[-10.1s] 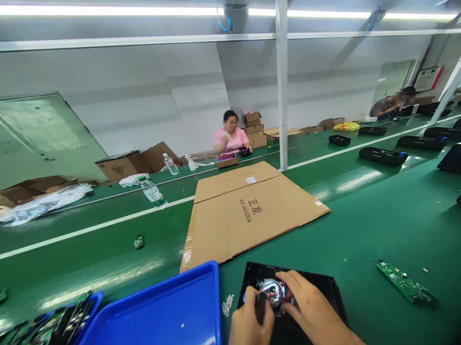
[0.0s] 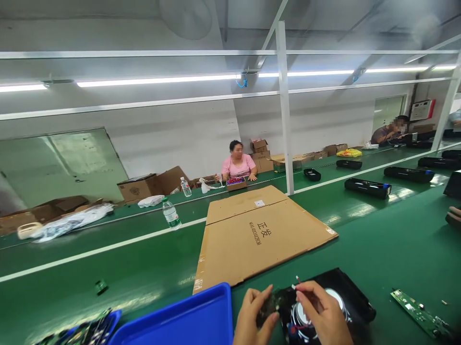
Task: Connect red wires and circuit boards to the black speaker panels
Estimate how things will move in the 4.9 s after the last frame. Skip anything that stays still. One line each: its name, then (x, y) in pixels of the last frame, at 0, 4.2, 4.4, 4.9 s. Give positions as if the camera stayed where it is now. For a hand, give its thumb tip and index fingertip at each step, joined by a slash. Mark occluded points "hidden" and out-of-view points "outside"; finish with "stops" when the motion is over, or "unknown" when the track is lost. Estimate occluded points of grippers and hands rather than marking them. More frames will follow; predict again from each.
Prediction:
small green circuit board: (269, 307) (283, 301) (277, 299) (279, 306)
left hand: (272, 312)/(273, 288) (286, 291)/(288, 291) (283, 296)/(284, 294) (283, 310)/(291, 302)
right hand: (294, 288)/(292, 292) (320, 319)/(307, 326) (327, 325)/(306, 337) (303, 307)/(295, 314)

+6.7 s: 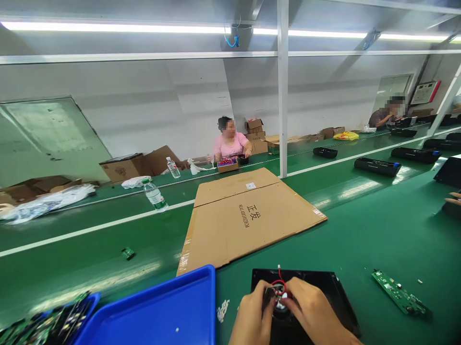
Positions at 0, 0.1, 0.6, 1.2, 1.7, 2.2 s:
left hand: (268, 299)/(278, 296) (269, 300)/(278, 299) (264, 296)/(272, 299) (263, 294)/(268, 291) (269, 297)/(275, 286) (270, 301)/(280, 287)
right hand: (286, 289)/(281, 297) (287, 293)/(275, 289) (282, 299)/(275, 291) (289, 309)/(280, 314) (287, 288)/(281, 300) (291, 292)/(289, 307)

